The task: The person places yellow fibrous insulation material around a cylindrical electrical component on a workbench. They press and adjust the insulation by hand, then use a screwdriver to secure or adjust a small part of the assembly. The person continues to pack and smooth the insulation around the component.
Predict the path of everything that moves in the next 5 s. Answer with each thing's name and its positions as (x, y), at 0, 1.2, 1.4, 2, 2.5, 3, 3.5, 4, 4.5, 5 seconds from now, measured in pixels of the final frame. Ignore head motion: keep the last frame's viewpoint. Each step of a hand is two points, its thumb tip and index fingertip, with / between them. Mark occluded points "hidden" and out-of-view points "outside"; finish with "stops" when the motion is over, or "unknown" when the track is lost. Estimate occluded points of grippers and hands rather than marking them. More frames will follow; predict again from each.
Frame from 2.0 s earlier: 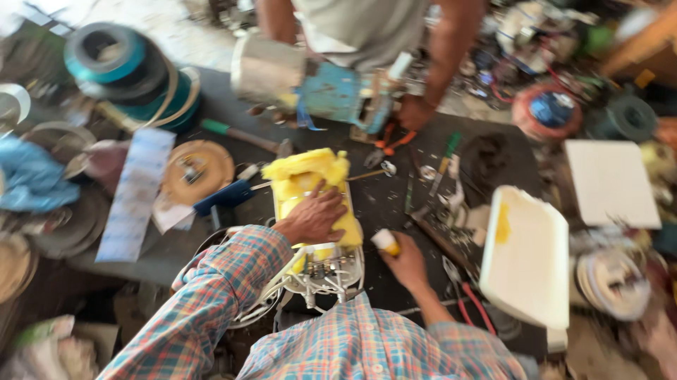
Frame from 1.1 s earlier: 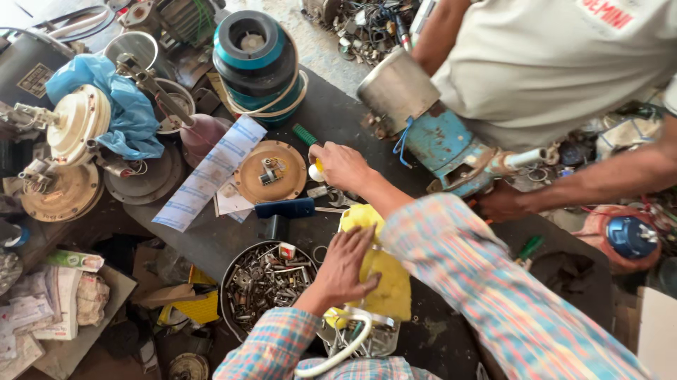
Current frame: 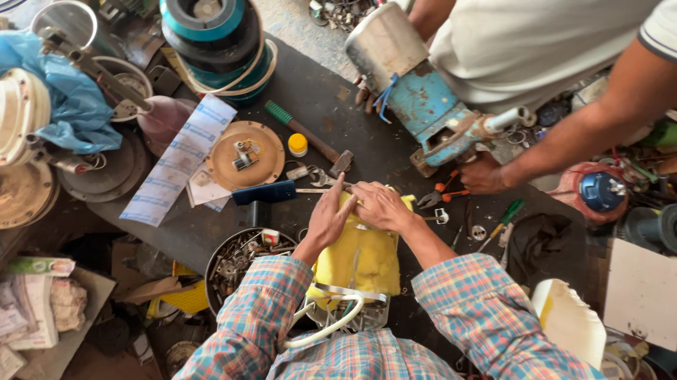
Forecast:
left hand: (355, 197)/(340, 171) (365, 216)/(354, 179) (364, 218)/(357, 180) (355, 224)/(366, 188) (350, 224)/(363, 186) (351, 223)/(364, 185) (351, 222)/(359, 189) (352, 220)/(365, 183) (347, 222)/(368, 181) (343, 221)/(370, 182)
right hand: (353, 204)/(350, 189) (378, 219)/(388, 195) (373, 222)/(384, 196) (371, 222)/(383, 191) (347, 224)/(354, 217) (356, 225)/(353, 221) (353, 232)/(356, 218) (352, 230)/(355, 216) (351, 232)/(353, 221) (356, 233)/(360, 223)

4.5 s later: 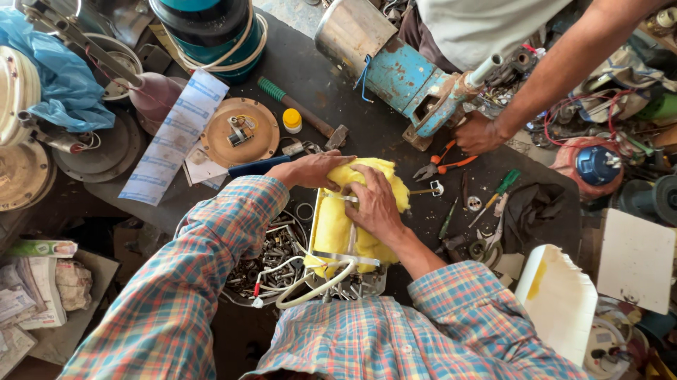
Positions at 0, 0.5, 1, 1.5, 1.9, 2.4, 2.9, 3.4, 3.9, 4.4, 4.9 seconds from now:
left hand: (343, 195)/(362, 153) (338, 194)/(365, 155) (336, 196)/(369, 156) (341, 197)/(371, 158) (368, 200)/(362, 155) (370, 181)/(364, 159) (374, 182)/(360, 150) (370, 194)/(361, 150) (368, 179)/(352, 149) (364, 180)/(356, 161) (368, 189)/(381, 166)
right hand: (347, 203)/(349, 192) (352, 204)/(355, 194) (355, 201)/(355, 192) (357, 198)/(358, 187) (390, 190)/(385, 174) (385, 176)/(376, 160) (384, 180)/(381, 168) (377, 179)/(373, 167) (372, 174)/(376, 166) (403, 186)/(389, 171) (389, 197)/(396, 174)

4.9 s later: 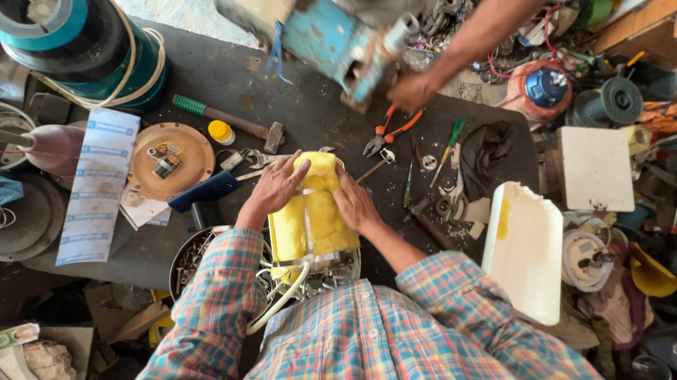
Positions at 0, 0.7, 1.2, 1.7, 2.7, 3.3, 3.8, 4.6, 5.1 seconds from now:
heater unit wrapped in yellow insulation: (313, 220) (313, 219) (314, 217) (311, 218) (311, 218) (315, 213) (309, 208) (300, 209) (299, 209)
thin metal strap: (307, 260) (307, 260) (307, 260) (307, 260) (311, 238) (337, 239) (329, 255) (327, 262) (327, 252)
left hand: (311, 181)/(319, 153) (307, 167)/(306, 149) (299, 173)/(291, 150) (252, 238)/(243, 213) (285, 275)/(281, 234) (329, 275)/(363, 224) (332, 266)/(360, 220) (314, 273)/(358, 223) (321, 280)/(342, 241)
right hand: (336, 183)/(338, 158) (356, 180)/(350, 160) (392, 204)/(387, 185) (371, 245)/(362, 222) (342, 225)/(337, 215) (352, 236)/(355, 225) (343, 259)/(344, 251) (335, 267)/(337, 260) (343, 253)/(344, 246)

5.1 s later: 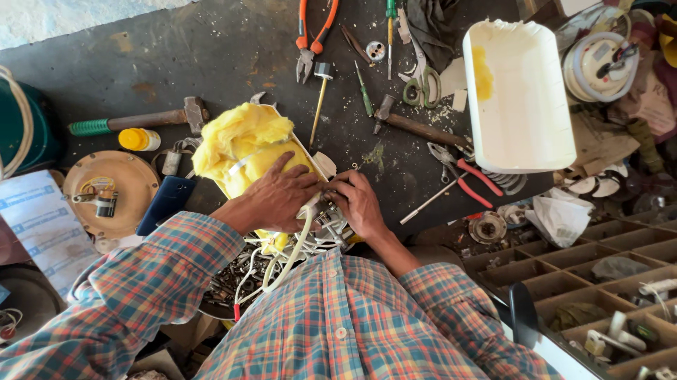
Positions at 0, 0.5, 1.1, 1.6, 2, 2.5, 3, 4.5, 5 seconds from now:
thin metal strap: (312, 202) (312, 211) (310, 213) (310, 211) (312, 212) (314, 205) (307, 199) (282, 198) (284, 196)
left hand: (318, 231)/(322, 184) (315, 240)/(317, 196) (305, 249)/(316, 199) (302, 243)/(318, 200) (312, 240)/(328, 183) (314, 236)/(330, 169) (302, 224)/(321, 163) (272, 251)/(262, 198) (270, 245)/(269, 208)
right hand: (329, 195)/(327, 187) (342, 214)/(330, 197) (337, 225)/(330, 197) (332, 226)/(330, 196) (334, 223)/(327, 197) (334, 198)/(330, 188) (324, 191)/(322, 183) (297, 174)/(299, 167) (298, 172)/(300, 166)

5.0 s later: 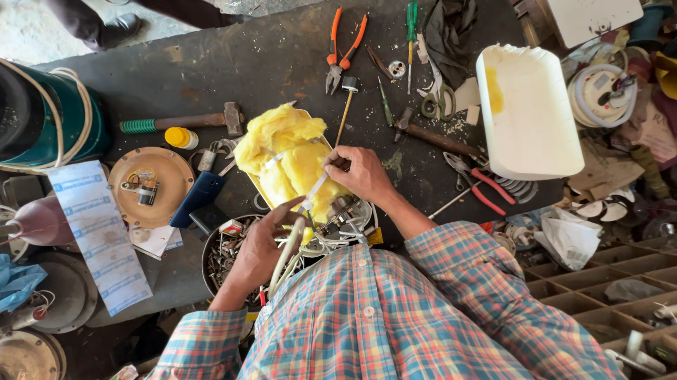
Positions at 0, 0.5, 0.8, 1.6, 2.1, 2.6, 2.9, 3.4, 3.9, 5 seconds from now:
heater unit wrapped in yellow insulation: (296, 174) (298, 172) (296, 175) (284, 184) (285, 182) (284, 182) (284, 182) stops
thin metal strap: (316, 188) (328, 189) (324, 202) (323, 217) (324, 215) (325, 217) (325, 216) (326, 216) (328, 215) (327, 206)
left hand: (303, 231)/(303, 198) (319, 205)/(341, 168) (306, 218)/(352, 184) (297, 243)/(355, 193) (297, 240)/(354, 184) (299, 238)/(356, 182) (299, 236)/(354, 181) (295, 241)/(358, 183) (299, 239)/(361, 182) (297, 226)/(357, 175)
right hand: (328, 169)/(330, 164) (343, 170)/(344, 167) (348, 181)/(349, 176) (347, 202)/(352, 192) (362, 218)/(354, 203) (356, 229)/(348, 210) (356, 230)/(346, 207) (353, 232)/(344, 209) (355, 229)/(346, 208) (350, 225)/(346, 204)

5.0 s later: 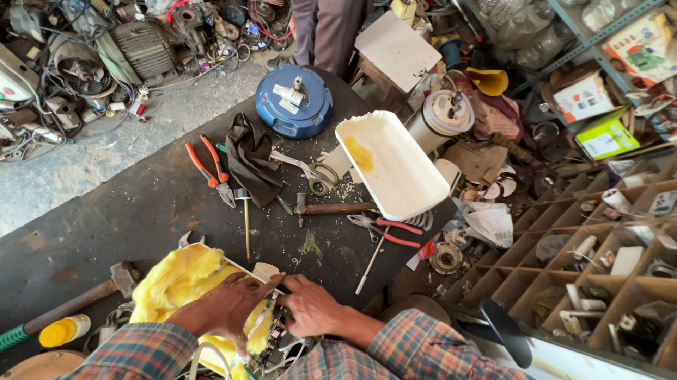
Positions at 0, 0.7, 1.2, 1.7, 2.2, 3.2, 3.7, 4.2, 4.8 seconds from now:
white plastic cover: (391, 165) (391, 165) (391, 165) (391, 165) (391, 165) (391, 165) (408, 164) (379, 172) (353, 172)
small yellow insulation scrap: (360, 154) (360, 154) (360, 154) (360, 154) (360, 154) (360, 154) (360, 154) (339, 170) (372, 161)
left hand: (235, 359)/(278, 272) (235, 364)/(279, 273) (232, 369)/(279, 277) (235, 370)/(278, 279) (236, 373)/(282, 282) (247, 353)/(278, 283) (247, 319)/(269, 285) (254, 328)/(271, 285) (237, 370)/(272, 285)
right hand: (293, 323)/(281, 303) (293, 325)/(278, 297) (292, 331)/(276, 303) (293, 326)/(280, 302) (297, 329)/(281, 307) (303, 310)/(289, 292) (365, 139)/(371, 128) (339, 199)/(331, 183) (381, 173)/(380, 167)

